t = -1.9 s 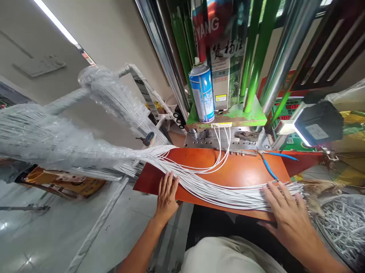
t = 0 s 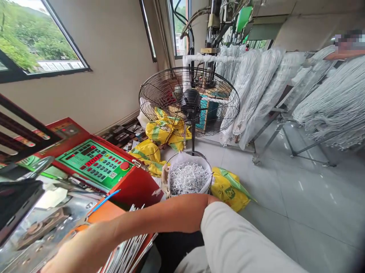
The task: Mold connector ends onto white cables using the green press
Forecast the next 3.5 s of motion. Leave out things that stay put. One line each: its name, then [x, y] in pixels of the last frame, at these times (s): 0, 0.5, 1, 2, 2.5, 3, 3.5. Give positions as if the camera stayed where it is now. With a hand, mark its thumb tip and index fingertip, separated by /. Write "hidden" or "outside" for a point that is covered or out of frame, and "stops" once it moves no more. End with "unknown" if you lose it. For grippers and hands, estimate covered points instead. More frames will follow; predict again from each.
metal connector jig bar: hidden hidden outside [49, 271] [45, 272] outside outside

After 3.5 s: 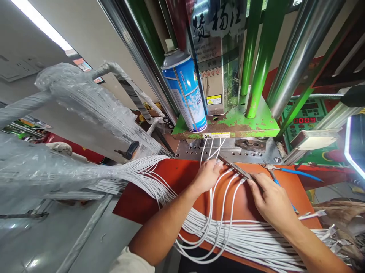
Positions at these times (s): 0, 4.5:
metal connector jig bar: [236, 168] [238, 182]
small bunch of white cables: [210, 150] [212, 172]
left hand: [223, 163]/[222, 172] [219, 128]/[222, 138]

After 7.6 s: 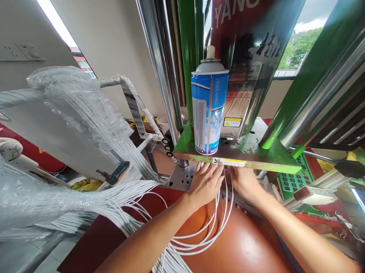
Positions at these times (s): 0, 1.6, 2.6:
left hand: [222, 178]/[225, 168] outside/[145, 255] [228, 272]/[232, 265]
right hand: [228, 169]/[223, 164] outside outside

